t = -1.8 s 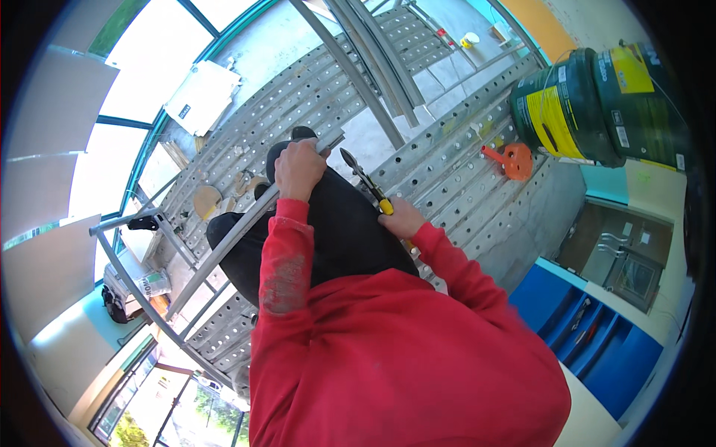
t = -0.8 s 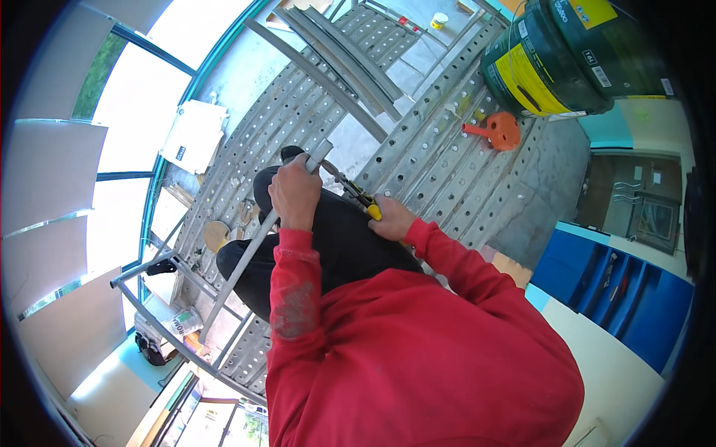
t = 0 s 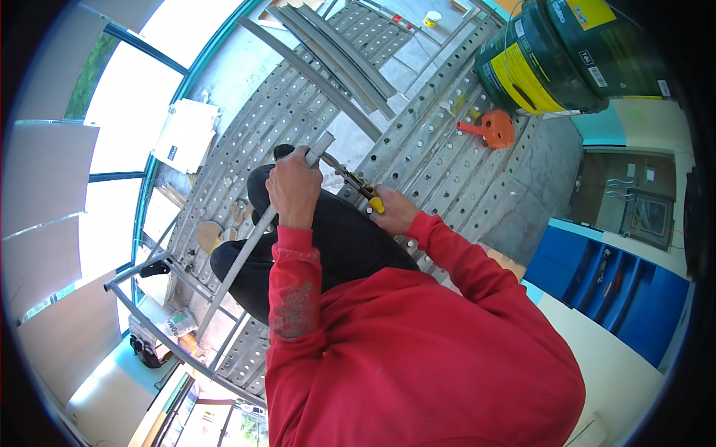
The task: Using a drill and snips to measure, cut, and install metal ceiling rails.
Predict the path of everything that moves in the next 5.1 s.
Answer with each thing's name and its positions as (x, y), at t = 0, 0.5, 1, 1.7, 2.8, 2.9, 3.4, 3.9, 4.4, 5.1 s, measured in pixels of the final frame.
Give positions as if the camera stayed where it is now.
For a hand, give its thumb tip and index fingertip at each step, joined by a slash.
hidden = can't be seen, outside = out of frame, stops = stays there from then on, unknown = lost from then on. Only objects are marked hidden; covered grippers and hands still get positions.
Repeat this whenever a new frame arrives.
grey metal ceiling rail: (256, 234) (255, 236) (255, 230) (243, 237) (241, 242) (240, 242) (250, 234) (268, 249) (251, 242) (223, 233)
yellow-handled tin snips: (360, 186) (358, 188) (363, 184) (353, 178) (360, 196) (370, 202) (364, 251) (364, 251) (364, 251) (396, 217)
left hand: (311, 161)/(304, 149) (308, 164)/(304, 151) (312, 159)/(299, 146) (309, 167)/(298, 166) (311, 162)/(299, 165) (308, 160)/(294, 161) (299, 172)/(293, 168) (257, 248)/(245, 243) (230, 239)/(235, 226) (225, 231)/(224, 215)
right hand: (373, 208)/(374, 193) (373, 207)/(374, 191) (371, 207)/(375, 194) (367, 195)/(375, 184) (368, 214)/(376, 204) (382, 220)/(389, 206) (396, 209)/(415, 174) (351, 208)/(345, 199) (407, 221)/(421, 178) (445, 220)/(451, 189)

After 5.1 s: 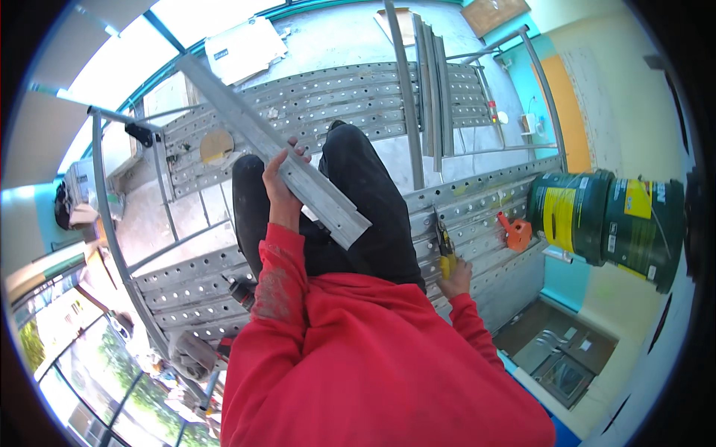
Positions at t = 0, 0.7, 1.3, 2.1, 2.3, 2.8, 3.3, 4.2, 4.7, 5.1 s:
grey metal ceiling rail: (274, 150) (260, 163) (256, 165) (236, 168) (233, 169) (236, 169) (237, 170) (231, 173) stops
yellow-handled tin snips: (445, 246) (379, 241) (347, 256) (317, 276) (319, 279) (297, 278) (295, 282) (301, 273) (276, 279) (279, 271)
left hand: (281, 150)/(287, 135) (259, 153)/(264, 141) (251, 158)/(255, 142) (231, 169)/(229, 142) (229, 169)/(235, 148) (230, 167)/(235, 148) (229, 169)/(232, 148) (221, 173)/(220, 145) stops
right hand: (438, 274)/(457, 254) (430, 258)/(441, 226) (420, 270)/(423, 234) (416, 293)/(399, 268) (418, 292)/(402, 255) (411, 291)/(394, 263) (412, 289)/(392, 263) (392, 268)/(391, 243) (399, 272)/(378, 241) (394, 263)/(379, 236)

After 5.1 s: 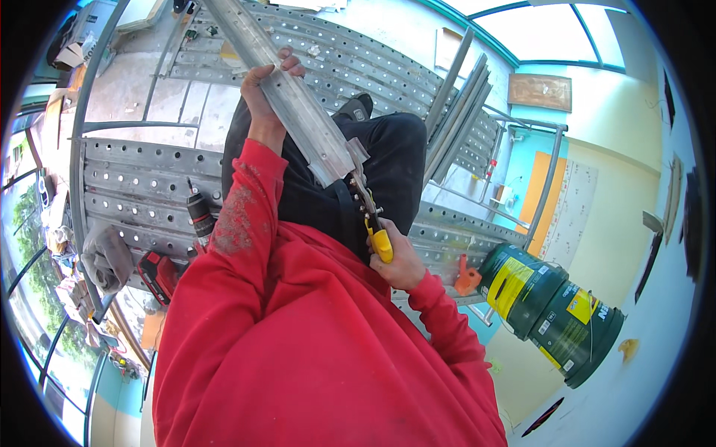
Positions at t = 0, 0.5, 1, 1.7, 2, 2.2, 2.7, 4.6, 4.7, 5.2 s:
grey metal ceiling rail: (272, 75) (270, 76) (275, 75) (273, 72) (278, 73) (278, 73) (276, 76) (266, 86) (271, 86) (286, 85)
yellow-handled tin snips: (371, 219) (371, 226) (371, 224) (369, 221) (368, 222) (367, 219) (380, 216) (445, 255) (445, 255) (406, 238)
left hand: (268, 68)/(278, 43) (266, 68)/(277, 42) (268, 67)/(278, 42) (271, 67)/(280, 35) (271, 66)/(284, 46) (274, 68)/(288, 53) (270, 68)/(280, 51) (267, 83)/(284, 58) (271, 83)/(288, 60) (286, 85)/(299, 57)
right hand: (375, 255)/(373, 222) (379, 269)/(371, 232) (375, 259)/(374, 229) (368, 258)/(370, 228) (367, 256)/(371, 226) (367, 252)/(372, 227) (373, 260)/(390, 224) (471, 203)/(460, 185) (492, 205)/(480, 175) (386, 248)/(426, 254)

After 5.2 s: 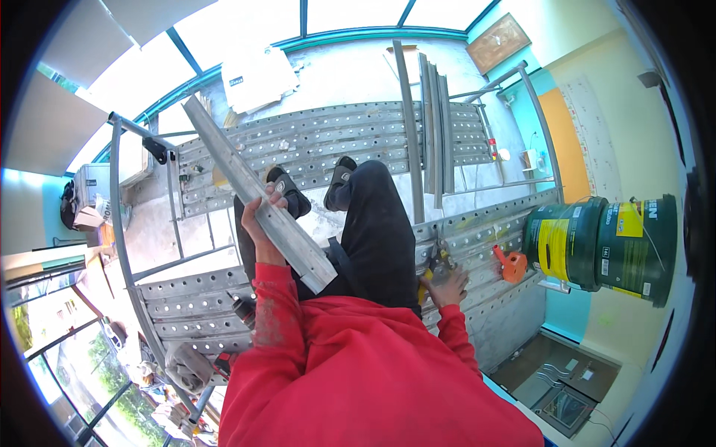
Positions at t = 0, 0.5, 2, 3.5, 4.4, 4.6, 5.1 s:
grey metal ceiling rail: (258, 199) (253, 203) (230, 181) (221, 183) (235, 182) (234, 184) (229, 178)
yellow-handled tin snips: (436, 259) (447, 265) (372, 290) (365, 275) stops
left hand: (256, 200)/(257, 173) (253, 200)/(261, 183) (227, 175)/(242, 160) (211, 181)/(228, 152) (227, 178)/(233, 149) stops
right hand: (420, 278)/(462, 264) (435, 287)/(447, 280) (389, 319)/(385, 287) (377, 293)/(375, 275) (381, 302)/(372, 275) (377, 301)/(372, 276) (371, 295)/(372, 275)

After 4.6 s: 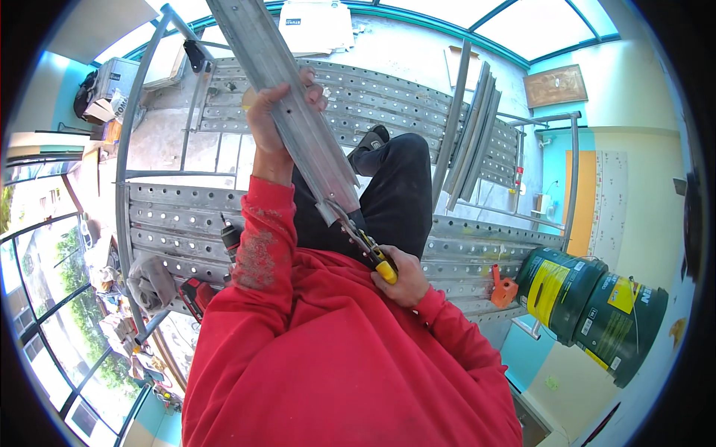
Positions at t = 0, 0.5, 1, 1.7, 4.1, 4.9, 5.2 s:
grey metal ceiling rail: (285, 95) (283, 88) (276, 87) (277, 89) (240, 123) (431, 134) (445, 128)
yellow-handled tin snips: (368, 246) (367, 241) (367, 242) (369, 243) (432, 272) (452, 280) (518, 296)
left hand: (283, 86)/(298, 62) (278, 81)/(296, 62) (275, 83)/(285, 60) (269, 88)/(286, 57) (222, 102)/(248, 96) (442, 155)/(437, 142) (447, 164)/(443, 151)
right hand: (376, 273)/(379, 246) (371, 265)/(378, 246) (373, 272)/(377, 245) (373, 271)/(375, 248) (496, 105)/(485, 98) (422, 282)/(433, 281) (472, 297)/(479, 299)

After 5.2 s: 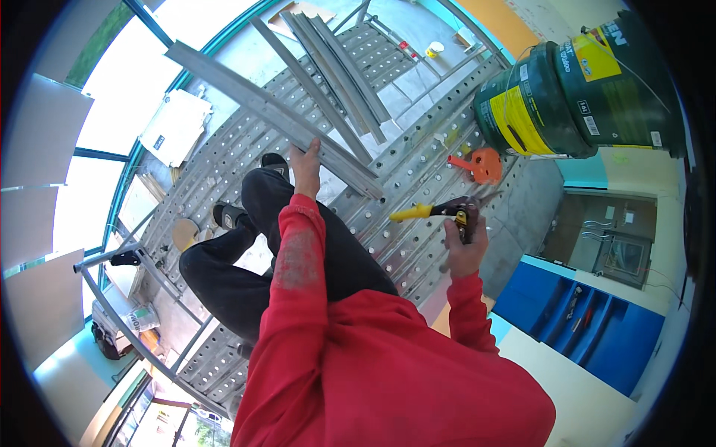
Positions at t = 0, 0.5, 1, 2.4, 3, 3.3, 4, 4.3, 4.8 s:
grey metal ceiling rail: (282, 117) (287, 125) (290, 124) (291, 123) (293, 123) (296, 124) (292, 127) (291, 133) (283, 137)
yellow-handled tin snips: (456, 211) (410, 194) (403, 190) (404, 185) (395, 179) (388, 174) (398, 199) (424, 199) (430, 217)
left hand: (315, 137)/(304, 130) (316, 140)/(306, 137) (320, 141)/(309, 136) (321, 139)/(310, 133) (322, 141)/(311, 135) (325, 142)/(314, 136) (308, 152)/(309, 143) (305, 139)/(299, 137) (300, 139)/(298, 140)
right hand: (444, 220)/(455, 212) (409, 210)/(425, 198) (409, 205)/(421, 193) (408, 194)/(420, 185) (397, 188)/(406, 173) (396, 186)/(404, 172) (387, 218)/(395, 203) (388, 208)/(399, 197) (397, 223)/(407, 216)

